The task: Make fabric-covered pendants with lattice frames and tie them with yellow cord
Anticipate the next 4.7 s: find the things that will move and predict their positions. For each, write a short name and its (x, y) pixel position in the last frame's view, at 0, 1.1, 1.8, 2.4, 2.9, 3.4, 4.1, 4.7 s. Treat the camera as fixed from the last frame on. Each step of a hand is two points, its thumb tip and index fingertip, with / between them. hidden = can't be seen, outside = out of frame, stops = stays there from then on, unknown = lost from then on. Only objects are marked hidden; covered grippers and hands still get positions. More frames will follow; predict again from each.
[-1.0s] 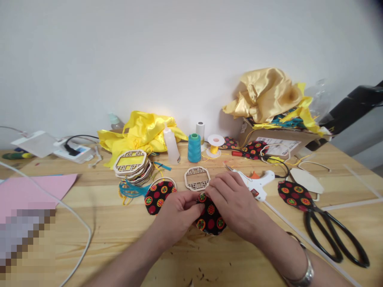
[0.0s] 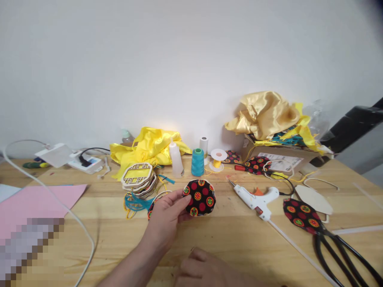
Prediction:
fabric-covered wooden pendant panel: (199, 198) (208, 205) (211, 200) (214, 197) (224, 183) (210, 203) (208, 194) (210, 233)
left hand: (193, 195)/(195, 191) (192, 192)/(200, 197) (197, 196)/(200, 203) (187, 191)/(186, 209) (216, 282)/outside (197, 196)/(198, 191) (188, 202)/(198, 197) (156, 177)/(163, 171)
right hand: outside (217, 192)/(220, 204) (220, 189)/(224, 201) (222, 187)/(226, 198) (234, 177)/(234, 189) (218, 191)/(220, 201) (221, 198)/(223, 189) (218, 218)/(222, 225)

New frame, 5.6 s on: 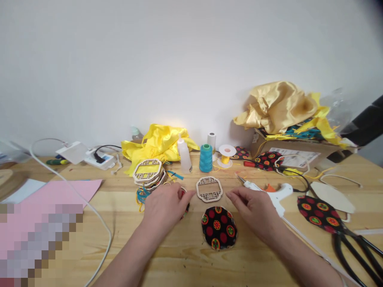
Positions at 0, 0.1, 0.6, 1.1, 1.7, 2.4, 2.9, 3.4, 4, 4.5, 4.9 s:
loose black patterned fabric piece: (184, 199) (184, 199) (184, 202) (204, 195) (195, 183) (193, 190) stops
short yellow cord: (139, 204) (139, 204) (139, 204) (139, 204) (139, 204) (139, 204) (139, 204) (179, 182) (229, 198) (236, 202) (232, 201)
left hand: (192, 189)/(181, 201) (197, 197)/(182, 203) (183, 197)/(182, 211) (197, 188)/(202, 194) (185, 183)/(190, 178) (181, 190)/(179, 194) (174, 188)/(174, 189) (172, 188)/(171, 196) (212, 209)/(216, 208) (227, 214)/(228, 196) (220, 206)/(221, 201)
right hand: (228, 193)/(232, 206) (228, 192)/(231, 206) (227, 192)/(236, 207) (225, 190)/(216, 188) (226, 192)/(224, 195) (223, 201)/(233, 216) (221, 205)/(229, 219) (220, 205)/(225, 219) (218, 205)/(215, 210) (227, 193)/(234, 205) (219, 205)/(225, 214)

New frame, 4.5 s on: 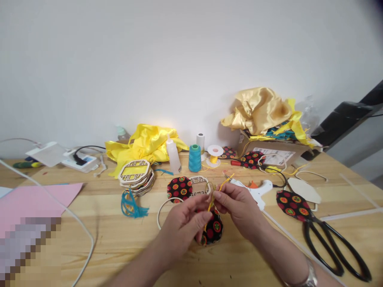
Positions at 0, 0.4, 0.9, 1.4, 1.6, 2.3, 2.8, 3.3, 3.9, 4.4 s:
loose black patterned fabric piece: (180, 189) (180, 189) (180, 189) (180, 189) (180, 189) (180, 189) (177, 173) (171, 179) (161, 184) (161, 184)
short yellow cord: (215, 198) (213, 198) (205, 209) hidden hidden hidden hidden hidden hidden hidden
left hand: (212, 211)/(214, 194) (206, 204)/(208, 199) (199, 200)/(199, 206) (190, 191)/(191, 189) (183, 184)/(184, 185) (174, 187)/(173, 183) (167, 179)/(168, 176) (169, 185)/(173, 171) (188, 200)/(197, 194) (198, 204)/(186, 174)
right hand: (213, 191)/(219, 203) (205, 202)/(211, 211) (204, 215)/(209, 225) unknown

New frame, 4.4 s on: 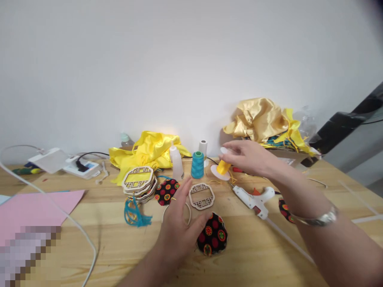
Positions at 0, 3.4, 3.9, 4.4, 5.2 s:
white spool of yellow cord: (223, 166) (222, 161) (215, 166) (221, 163) (221, 163)
long yellow cord: hidden hidden (191, 223) (208, 189) (212, 149)
right hand: (220, 156)/(220, 152) (217, 151)/(220, 147) (210, 163)/(215, 150) (210, 186)/(208, 193) (236, 143)/(232, 146)

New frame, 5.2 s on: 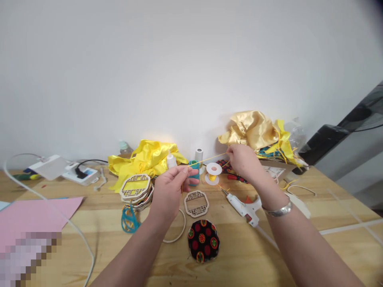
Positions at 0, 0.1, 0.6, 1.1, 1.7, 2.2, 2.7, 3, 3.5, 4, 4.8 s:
long yellow cord: (206, 159) (206, 156) (196, 166) (204, 167) (194, 182) (199, 184) (208, 185) (208, 186) (211, 187) (214, 188) (219, 176)
left hand: (191, 167)/(194, 170) (191, 168)/(194, 170) (186, 177)/(190, 178) (204, 174)/(209, 177) (189, 177)/(190, 179) (199, 186)/(202, 187) (203, 190)/(205, 194) stops
right hand: (229, 153)/(226, 156) (226, 147)/(222, 149) (211, 179)/(208, 182) (206, 178)/(200, 182) (251, 208)/(245, 202) (203, 185)/(196, 179) (216, 164)/(214, 156) (216, 166)/(211, 163) (221, 165)/(221, 172) (221, 173)/(222, 179) (230, 153)/(231, 156)

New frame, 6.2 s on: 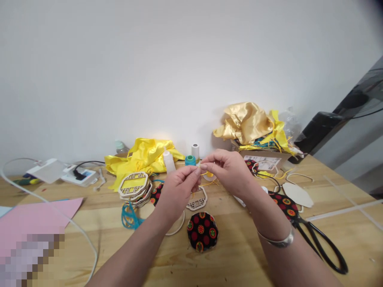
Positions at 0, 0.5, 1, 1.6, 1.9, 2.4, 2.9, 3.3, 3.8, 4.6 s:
long yellow cord: (200, 167) (203, 167) (202, 164) (186, 167) (195, 173) (196, 174) (201, 166) (201, 165) (188, 192) (208, 178)
left hand: (203, 170)/(204, 181) (202, 169)/(205, 178) (201, 168)/(205, 174) (182, 158)/(186, 161) (190, 162)/(195, 164) (188, 161)/(191, 159) (189, 163)/(193, 162) (188, 161)/(191, 160) (182, 160)/(188, 160) (212, 177)/(219, 184)
right hand: (203, 164)/(200, 166) (207, 156)/(207, 161) (208, 151)/(205, 159) (206, 192)/(198, 186) (224, 171)/(222, 175) (200, 160)/(196, 162) (231, 155)/(227, 161) (208, 138)/(203, 139) (223, 208)/(204, 210) (208, 158)/(215, 169)

